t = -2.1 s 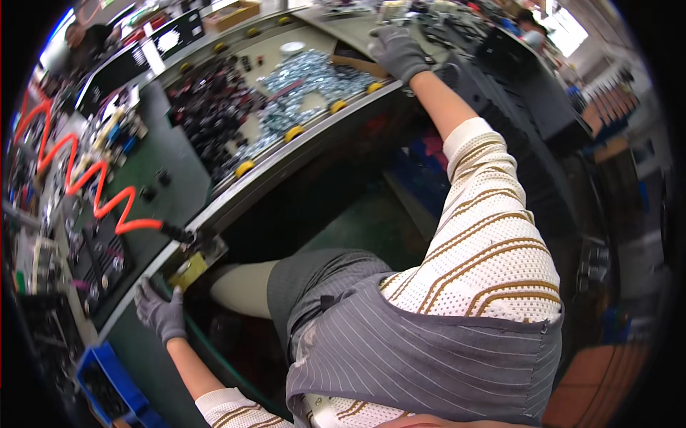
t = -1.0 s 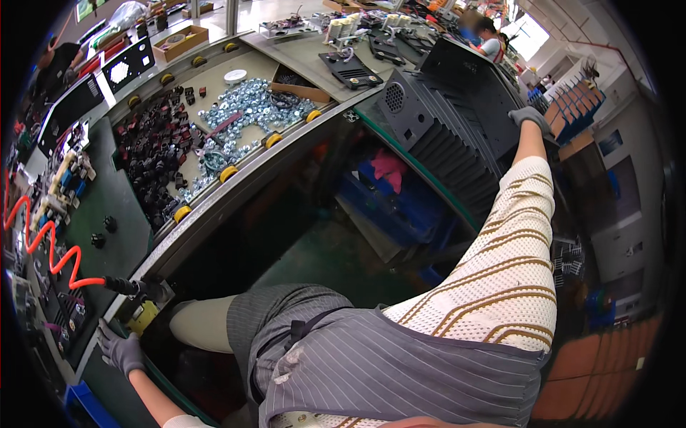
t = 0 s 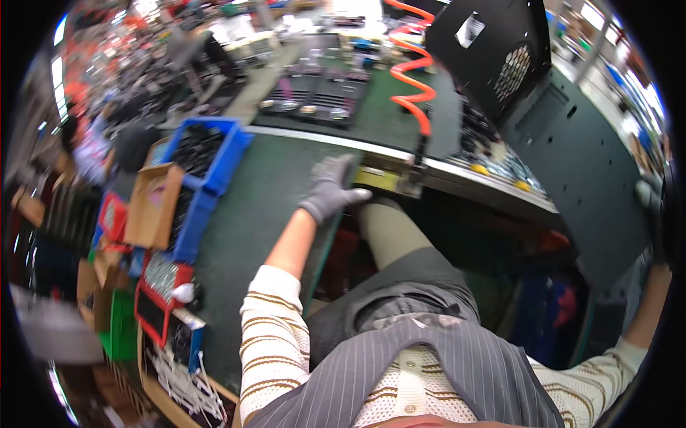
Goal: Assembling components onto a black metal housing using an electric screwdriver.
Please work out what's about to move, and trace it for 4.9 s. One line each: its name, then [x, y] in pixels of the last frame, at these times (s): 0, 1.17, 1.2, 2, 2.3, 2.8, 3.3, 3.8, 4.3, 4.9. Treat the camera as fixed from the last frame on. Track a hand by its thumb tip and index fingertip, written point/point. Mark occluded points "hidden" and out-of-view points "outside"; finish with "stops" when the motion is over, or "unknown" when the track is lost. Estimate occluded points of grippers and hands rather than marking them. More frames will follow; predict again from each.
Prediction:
black vented metal housing: [557, 139] [299, 195] [301, 196] [289, 207] stops
black vented metal housing: hidden [274, 286] [278, 292] [272, 264] stops
handful of black rubber feet: hidden hidden hidden hidden hidden hidden hidden hidden [267, 236] [265, 258]
left hand: [365, 195]/[350, 154] [240, 303]/[228, 296] [247, 306]/[236, 298] [330, 307]/[298, 286] [330, 304]/[303, 284] [330, 297]/[303, 273] [331, 288]/[304, 267] [333, 298]/[301, 275] [284, 260]/[235, 234] [278, 253]/[260, 237]
right hand: [646, 186]/[642, 174] [332, 167]/[325, 162] [333, 165]/[327, 158] [304, 189]/[300, 167] [216, 166]/[208, 147] [226, 141]/[219, 136] [228, 133]/[224, 134] [207, 147]/[198, 144] [279, 238]/[244, 223] [308, 187]/[292, 176]

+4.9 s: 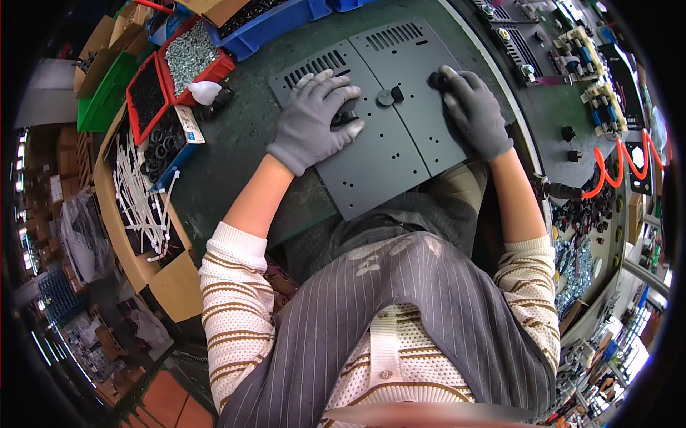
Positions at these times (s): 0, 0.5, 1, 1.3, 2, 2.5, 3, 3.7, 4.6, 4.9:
power screwdriver with coiled orange hose: [542, 189] [542, 189] [542, 189] [542, 189] [542, 189] [530, 183] [529, 183] [568, 203] [467, 132] [455, 179]
handful of silver screws: hidden hidden hidden hidden hidden [209, 56] [181, 57] [168, 100] [335, 191] [337, 193]
round black rubber foot: [445, 82] [418, 81] stops
round black rubber foot: [435, 80] [403, 85] stops
left hand: [360, 123]/[354, 91] [297, 154]/[279, 120] [273, 161]/[269, 139] [224, 32]/[217, 11] [173, 47]/[170, 41] [214, 55]/[205, 45] [176, 38]/[182, 38] [156, 77]/[162, 63] [331, 158]/[355, 147] [337, 160]/[360, 149]
right hand: [451, 96]/[445, 69] [438, 100]/[434, 80] outside [410, 11]/[390, 8] [518, 202]/[515, 204] [521, 193]/[533, 179] [517, 189]/[529, 171] [550, 185]/[567, 175] [562, 137]/[475, 35] [542, 189]/[468, 79]

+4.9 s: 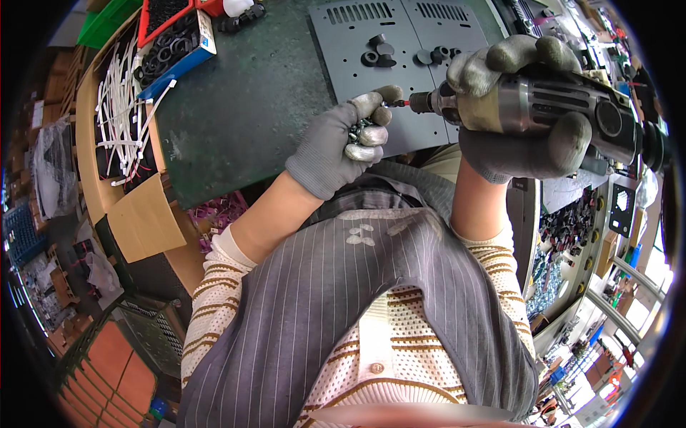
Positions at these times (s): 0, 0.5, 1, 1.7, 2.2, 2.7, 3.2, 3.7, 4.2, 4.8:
power screwdriver with coiled orange hose: [541, 107] [533, 89] [524, 39] outside outside outside [595, 53] [576, 71] [584, 78] [573, 58]
handful of silver screws: [357, 131] hidden hidden hidden hidden hidden [311, 61] [347, 96] [369, 109] hidden
round black rubber foot: [376, 42] [376, 42] [366, 36] [322, 21] [321, 18] stops
round black rubber foot: [385, 61] [385, 61] [385, 61] [385, 61] [385, 61] [385, 61] [385, 61] [385, 61] [385, 61] [393, 29]
left hand: [367, 96]/[393, 93] [367, 33]/[368, 43] [365, 49]/[366, 30] [333, 27]/[328, 14] [332, 29]/[325, 22] [318, 12]/[308, 3] [309, 36]/[322, 27] [353, 63]/[376, 56] [376, 73]/[407, 77] [400, 25]/[386, 15]
right hand: [592, 147]/[559, 40] [581, 93]/[546, 50] [564, 38]/[525, 2] outside outside outside [506, 52]/[497, 16] [545, 71]/[532, 22] [555, 92]/[539, 43] [547, 56]/[535, 32]

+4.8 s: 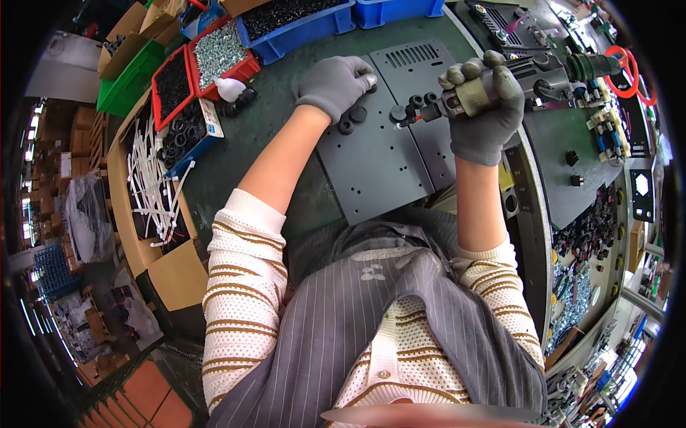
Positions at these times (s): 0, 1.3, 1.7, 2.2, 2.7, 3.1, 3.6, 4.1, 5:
power screwdriver with coiled orange hose: [512, 83] outside [346, 6] outside [516, 88] [535, 128] [531, 143] [538, 108] outside
handful of silver screws: hidden hidden hidden hidden [328, 118] [364, 159] [374, 167] hidden hidden
round black rubber foot: [371, 86] [365, 74] [359, 75] [360, 76] [362, 69] stops
round black rubber foot: [411, 111] [411, 111] [411, 111] [411, 111] [411, 111] [411, 111] [411, 111] [407, 110] [384, 64]
left hand: [375, 82]/[362, 74] [370, 74]/[362, 67] [365, 78]/[357, 76] [352, 68]/[354, 61] [335, 85]/[349, 79] [368, 129]/[392, 126] [382, 131]/[403, 132] [399, 111]/[394, 101] [387, 71]/[385, 58]
right hand: [506, 78]/[490, 54] [344, 15]/[351, 3] [324, 24]/[332, 18] [333, 13]/outside [482, 95]/[475, 63] [533, 129]/[521, 80] [530, 148]/[525, 99] [539, 103]/[529, 76] outside

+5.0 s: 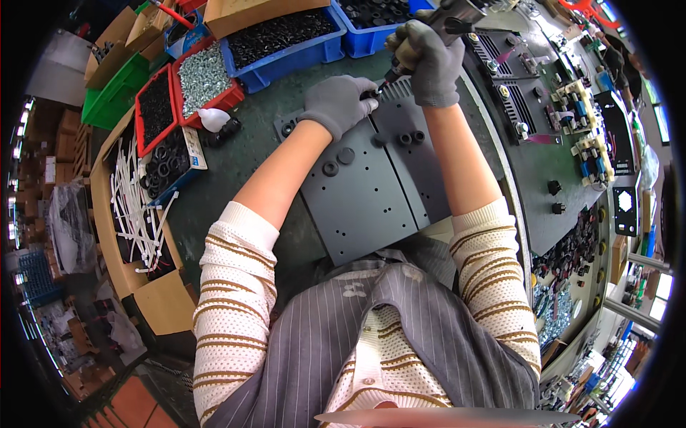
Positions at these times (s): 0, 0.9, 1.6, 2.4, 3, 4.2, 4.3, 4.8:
power screwdriver with coiled orange hose: [442, 27] [378, 24] [408, 35] [530, 205] [539, 151] [468, 27] [464, 26] [541, 128]
handful of silver screws: hidden [293, 150] [308, 191] [367, 215] hidden hidden hidden hidden
round black rubber foot: [379, 139] [379, 139] [379, 139] [379, 139] [381, 124] [429, 85] stops
left hand: [374, 103]/[372, 89] [292, 128]/[306, 119] [309, 162]/[319, 149] [378, 185]/[398, 178] [383, 128]/[379, 112] [433, 92]/[425, 82] [432, 94]/[424, 85] [403, 52]/[412, 52]
right hand: [414, 27]/[414, 16] [350, 35]/[358, 22] [397, 25]/[402, 10] [528, 212]/[528, 171] [536, 148]/[533, 118] [439, 30]/[445, 25] [437, 29]/[443, 25] [525, 132]/[524, 101]

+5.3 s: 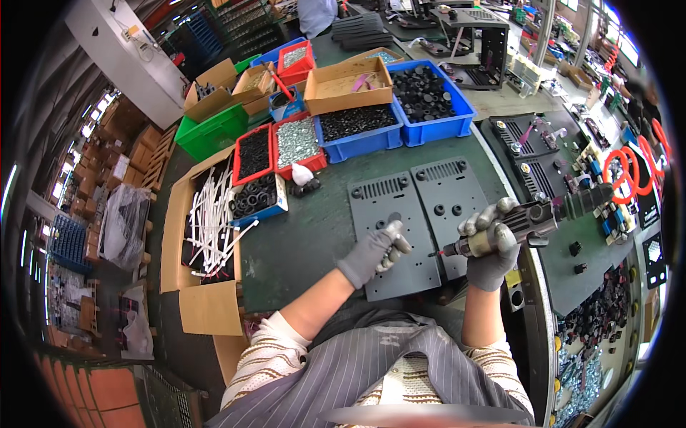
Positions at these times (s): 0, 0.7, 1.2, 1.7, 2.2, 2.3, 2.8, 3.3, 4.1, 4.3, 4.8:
power screwdriver with coiled orange hose: [520, 225] [523, 252] [523, 260] [551, 249] [573, 238] [566, 231] [549, 209] [558, 215] [540, 259] [547, 258] [533, 248]
handful of silver screws: hidden [413, 266] hidden hidden hidden hidden hidden [419, 237] hidden hidden hidden
round black rubber foot: [457, 210] [457, 210] [457, 210] [457, 210] [500, 251] [500, 251] [501, 251] [497, 250] [497, 250] [497, 250] hidden
round black rubber foot: [439, 210] [439, 210] [439, 210] [439, 210] [439, 210] [439, 210] [439, 210] [439, 210] [439, 210] [439, 210] [453, 266]
left hand: [397, 228]/[405, 249] [421, 234]/[434, 260] [432, 241]/[437, 265] [456, 213]/[447, 199] [498, 255]/[500, 242] [498, 257]/[499, 244] [497, 244]/[497, 230] [432, 209]/[442, 220] [453, 256]/[454, 269] [443, 224]/[437, 203] [451, 274]/[454, 260]
right hand: [501, 232]/[502, 204] [530, 256]/[533, 217] [527, 265]/[526, 227] [564, 240]/[557, 226] [567, 229]/[567, 211] [558, 225]/[562, 206] [533, 216]/[531, 200] [544, 217]/[544, 194] [553, 259]/[549, 222] [561, 256]/[554, 224] [515, 246]/[521, 219]

